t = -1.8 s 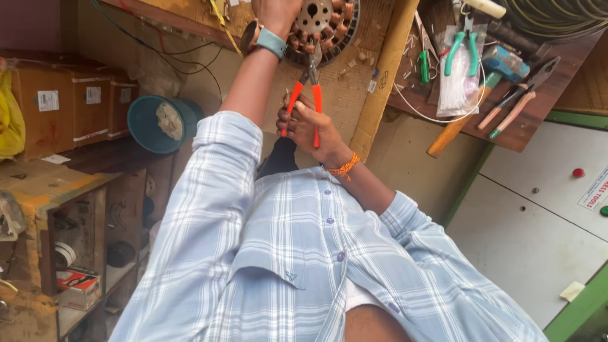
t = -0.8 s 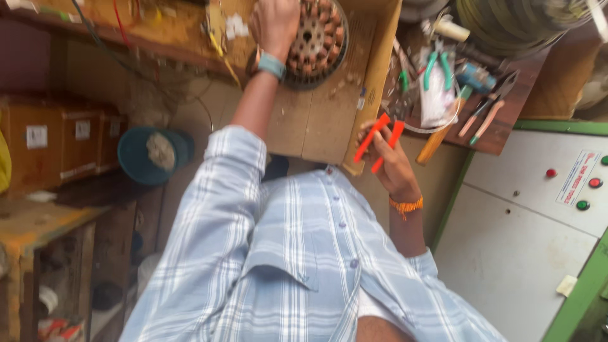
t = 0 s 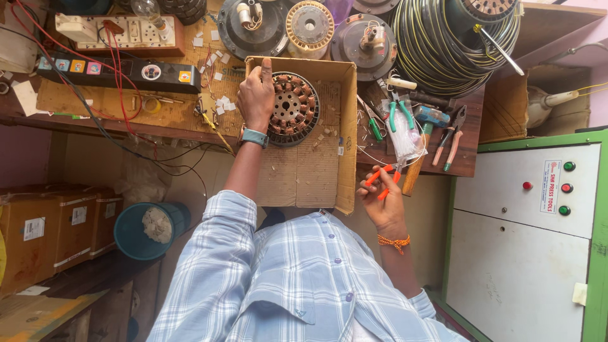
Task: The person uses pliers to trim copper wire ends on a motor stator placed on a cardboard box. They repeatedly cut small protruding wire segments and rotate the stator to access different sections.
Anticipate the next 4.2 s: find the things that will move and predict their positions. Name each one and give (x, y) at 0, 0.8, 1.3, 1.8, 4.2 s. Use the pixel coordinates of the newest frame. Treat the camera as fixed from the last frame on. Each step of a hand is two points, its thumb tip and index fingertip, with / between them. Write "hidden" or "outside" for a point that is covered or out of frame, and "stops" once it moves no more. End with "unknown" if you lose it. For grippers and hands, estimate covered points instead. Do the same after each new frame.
orange-handled cutting pliers: (387, 175) (387, 167) (337, 172) (329, 165) (294, 154)
left hand: (267, 60)/(267, 82) (270, 63)/(267, 73) (318, 174)/(326, 175) (312, 169)/(318, 192) unknown
right hand: (383, 170)/(376, 170) (371, 174)/(364, 172) (353, 175)/(335, 175) (338, 171)/(334, 162) (314, 162)/(307, 152)

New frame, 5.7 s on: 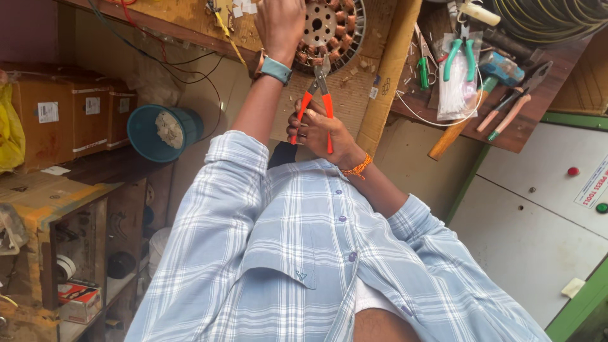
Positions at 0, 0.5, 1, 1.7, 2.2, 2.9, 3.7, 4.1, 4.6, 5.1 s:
orange-handled cutting pliers: (316, 95) (319, 94) (317, 97) (415, 129) (402, 136) (388, 143) (401, 132) (384, 116) (378, 95) (358, 102)
left hand: outside outside outside outside outside (324, 68)/outside (341, 110)/(341, 88) (357, 120)/(366, 136) (355, 107)/(357, 125) (329, 111)/(322, 113)
right hand: (312, 112)/(300, 109) (315, 110)/(305, 110) (307, 109)/(308, 113) (398, 137)/(388, 131) (391, 141)/(380, 137) (382, 148)/(375, 146) (390, 133)/(374, 126) (390, 120)/(376, 109) (385, 111)/(388, 92) (377, 122)/(373, 104)

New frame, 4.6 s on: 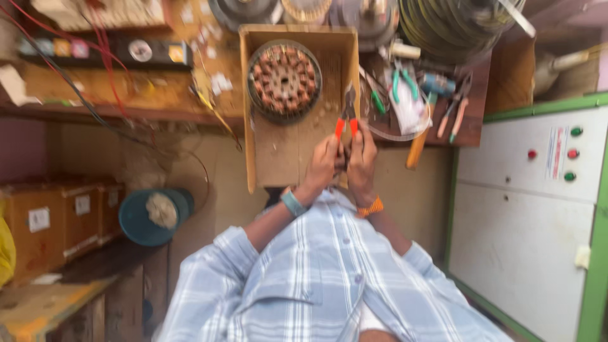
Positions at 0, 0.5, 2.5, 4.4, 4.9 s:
orange-handled cutting pliers: (348, 122) (333, 130) (295, 136) (300, 136) (371, 148)
left hand: (332, 136)/(337, 151) (311, 143)/(305, 148) unknown
right hand: (357, 131)/(355, 117) (353, 143)/(346, 130) (312, 144)/(303, 133) (289, 152)/(287, 148) (360, 162)/(347, 151)

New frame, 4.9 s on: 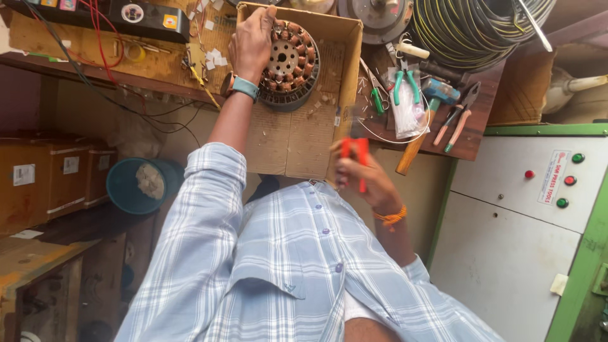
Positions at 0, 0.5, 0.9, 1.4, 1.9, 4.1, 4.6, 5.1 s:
orange-handled cutting pliers: (355, 147) (375, 150) (396, 145) (423, 164) (378, 126) (291, 132) (293, 124) (290, 117)
left hand: (269, 10)/(268, 25) (305, 89)/(298, 30) (295, 96)/(310, 30) (290, 103)/(310, 49) (340, 141)/(352, 153) unknown
right hand: (341, 160)/(331, 147) (366, 152)/(354, 149) (387, 144)/(372, 140) (426, 167)/(419, 159) (383, 133)/(371, 117) (306, 140)/(304, 129) (312, 129)/(311, 120) (303, 137)/(305, 115)

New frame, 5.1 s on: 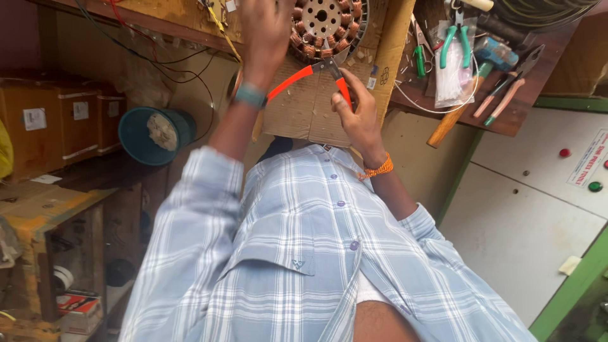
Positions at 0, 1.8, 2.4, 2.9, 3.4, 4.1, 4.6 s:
orange-handled cutting pliers: (321, 72) (319, 77) (324, 77) (428, 120) (413, 122) (364, 94) (341, 90)
round motor stator with copper windings: (323, 21) hidden (322, 2) (319, 7) stops
right hand: (334, 96)/(339, 71) (312, 87)/(294, 90) (314, 90)/(316, 100) (425, 105)/(419, 109) (416, 111)/(399, 115) (366, 100)/(370, 84) (368, 88)/(354, 67)

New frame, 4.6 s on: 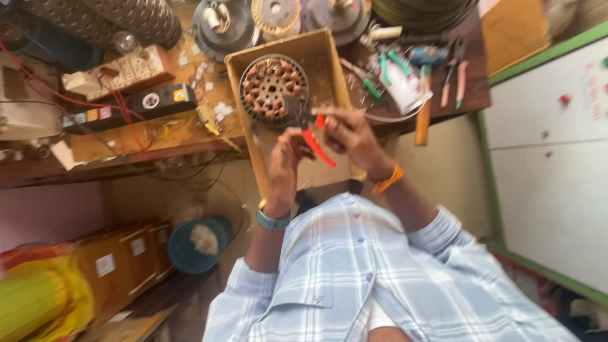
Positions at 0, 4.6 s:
left hand: (285, 146)/(311, 139) (261, 118)/(258, 114)
right hand: (327, 117)/(312, 109) (328, 135)/(314, 134)

